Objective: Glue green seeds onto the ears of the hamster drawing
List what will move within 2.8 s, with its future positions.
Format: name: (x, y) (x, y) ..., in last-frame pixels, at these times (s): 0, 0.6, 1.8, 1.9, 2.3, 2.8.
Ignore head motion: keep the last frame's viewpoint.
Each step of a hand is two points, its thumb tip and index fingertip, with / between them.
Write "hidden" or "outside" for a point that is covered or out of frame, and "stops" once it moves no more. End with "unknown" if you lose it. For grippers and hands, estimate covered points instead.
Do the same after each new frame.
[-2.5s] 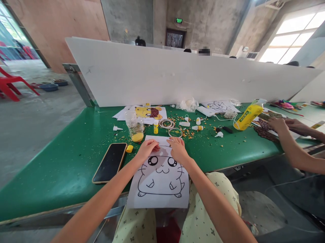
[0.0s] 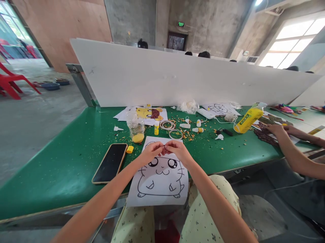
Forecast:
small white strip of tape: (164, 146) (165, 149) (166, 152) (166, 152) (165, 150) (160, 147)
left hand: (165, 148)/(165, 152) (166, 150)/(165, 155) (165, 156)/(162, 162) (165, 157)/(162, 163) (163, 152)/(163, 159) (158, 149)/(160, 148)
right hand: (165, 147)/(165, 147) (166, 150)/(167, 151) (168, 157)/(169, 158) (168, 157)/(169, 159) (167, 153)/(166, 155) (161, 150)/(162, 153)

